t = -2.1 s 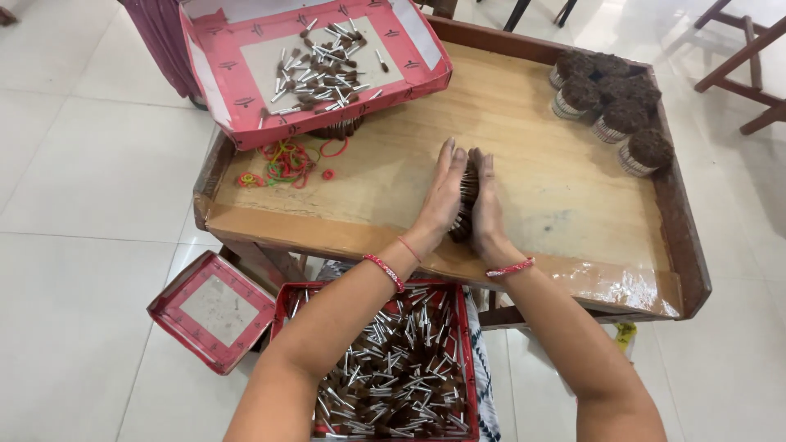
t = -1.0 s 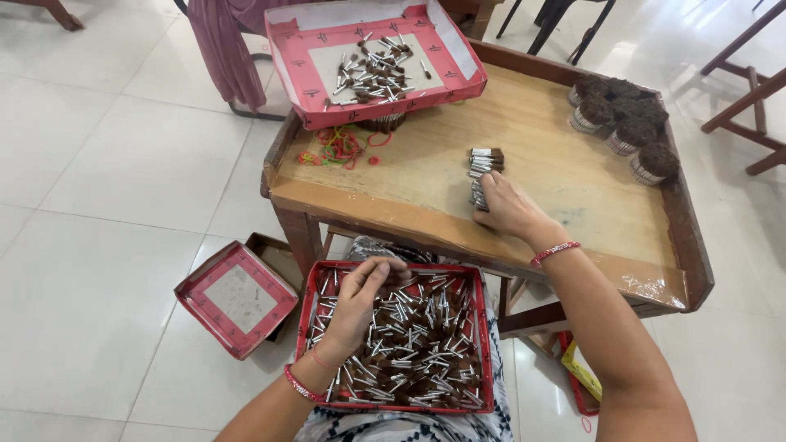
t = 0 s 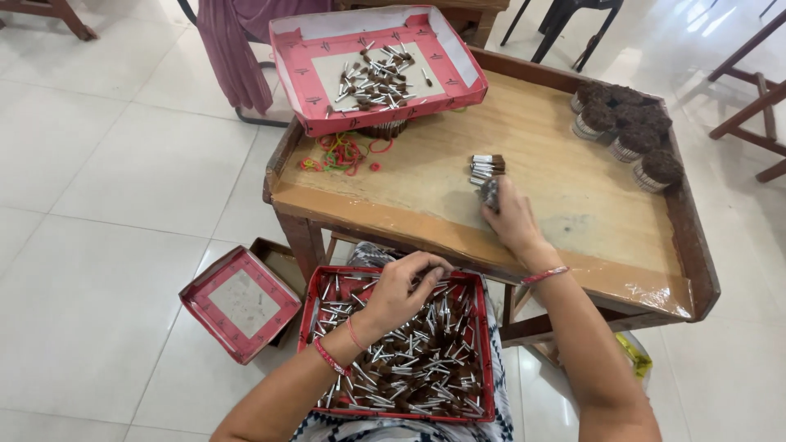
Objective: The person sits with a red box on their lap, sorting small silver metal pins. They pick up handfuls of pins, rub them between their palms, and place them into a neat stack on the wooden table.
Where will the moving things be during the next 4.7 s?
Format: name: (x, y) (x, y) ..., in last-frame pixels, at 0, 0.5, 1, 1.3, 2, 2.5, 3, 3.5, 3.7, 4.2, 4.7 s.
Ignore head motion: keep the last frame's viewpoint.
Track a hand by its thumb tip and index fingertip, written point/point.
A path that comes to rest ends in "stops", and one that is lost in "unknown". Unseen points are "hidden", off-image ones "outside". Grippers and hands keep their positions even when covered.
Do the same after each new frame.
bunch of brown brush tips with silver ferrules: (490, 193) (425, 315) (396, 312) (391, 314) hidden hidden hidden hidden hidden hidden hidden
left hand: (438, 273)/(445, 266) (428, 338)/(449, 289) (368, 284)/(389, 274) (362, 275)/(385, 268) (413, 295)/(418, 274) (401, 290)/(407, 271) (399, 289)/(404, 270) (401, 297)/(407, 279) (391, 282)/(393, 262) (400, 281)/(403, 264) (405, 280)/(405, 260)
right hand: (484, 205)/(490, 186) (420, 294)/(414, 285) (424, 299)/(395, 290) (413, 295)/(394, 295) (421, 285)/(405, 266) (410, 286)/(395, 272) (408, 293)/(396, 281) (412, 291)/(398, 277) (402, 296)/(388, 291) (411, 293)/(398, 284) (416, 295)/(401, 285)

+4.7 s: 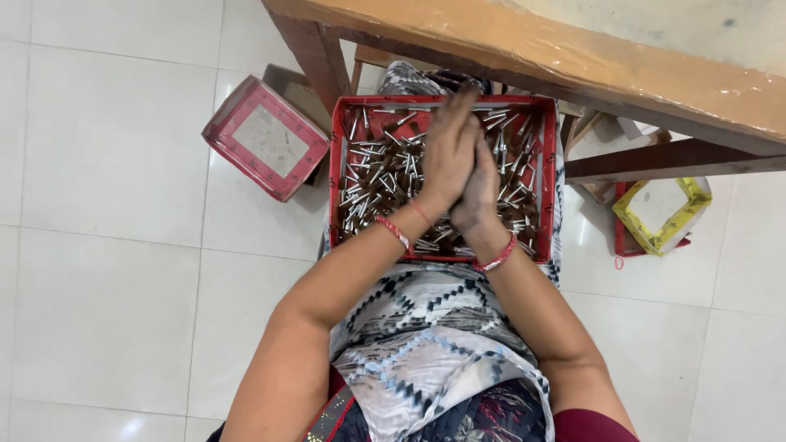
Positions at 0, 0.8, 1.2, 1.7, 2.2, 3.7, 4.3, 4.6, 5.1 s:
left hand: (474, 118)/(475, 88) (483, 139)/(490, 110) (470, 125)/(472, 98) (476, 130)/(483, 103) (470, 133)/(478, 108) (478, 149)/(485, 122) (478, 126)/(482, 98) (494, 138)/(503, 109) (493, 133)/(499, 100)
right hand: (484, 138)/(462, 124) (488, 135)/(466, 106) (478, 141)/(458, 125) (485, 143)/(472, 127) (481, 143)/(468, 126) (488, 145)/(462, 129) (496, 145)/(470, 131) (501, 142)/(477, 121) (506, 144)/(490, 121)

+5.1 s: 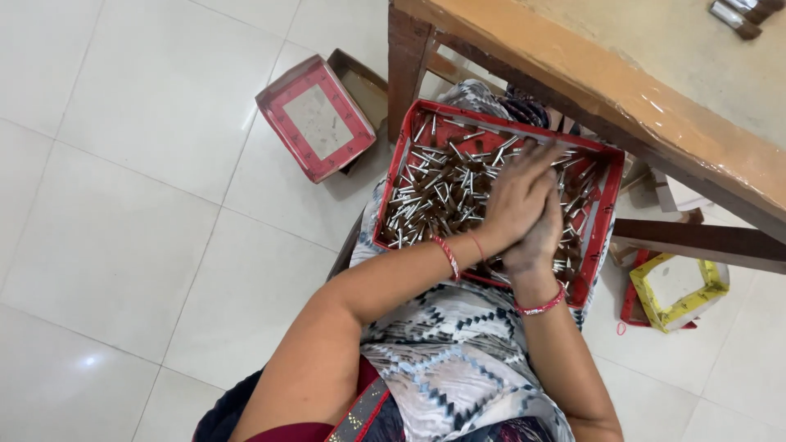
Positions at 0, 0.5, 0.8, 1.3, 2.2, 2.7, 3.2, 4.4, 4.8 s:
left hand: (552, 173)/(564, 144) (537, 158)/(544, 129) (544, 182)/(554, 156) (539, 162)/(548, 131) (539, 179)/(550, 150) (537, 192)/(548, 167) (551, 203)/(562, 180) (537, 166)/(540, 134) (547, 196)/(555, 168)
right hand: (557, 187)/(544, 161) (541, 183)/(519, 164) (549, 194)/(534, 173) (545, 176)/(525, 158) (546, 177)/(531, 153) (539, 183)/(528, 154) (558, 192)/(543, 160) (540, 184)/(521, 164) (556, 183)/(543, 157)

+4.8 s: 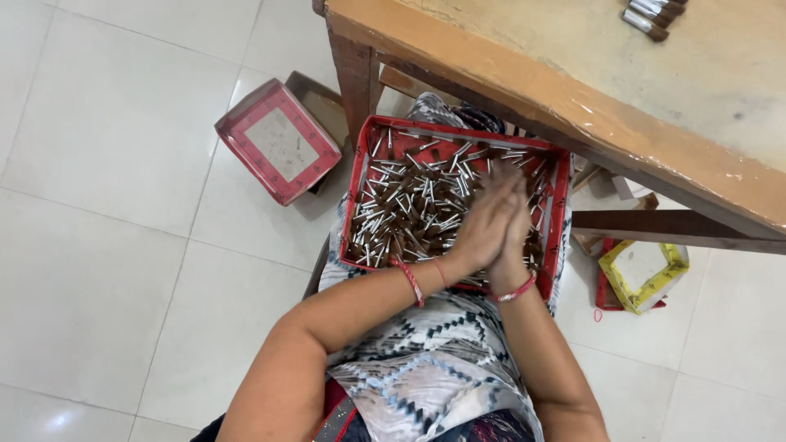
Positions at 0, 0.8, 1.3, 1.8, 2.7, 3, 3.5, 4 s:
left hand: (511, 198)/(517, 171) (510, 194)/(515, 167) (516, 209)/(524, 181) (516, 207)/(521, 179) (495, 172)/(497, 142) (494, 159)/(494, 132) (497, 178)/(502, 150) (503, 180)/(508, 152)
right hand: (520, 185)/(507, 160) (514, 191)/(504, 167) (524, 192)/(512, 163) (512, 196)/(498, 167) (500, 192)/(486, 176) (503, 189)/(482, 170) (502, 195)/(490, 177) (506, 190)/(485, 173)

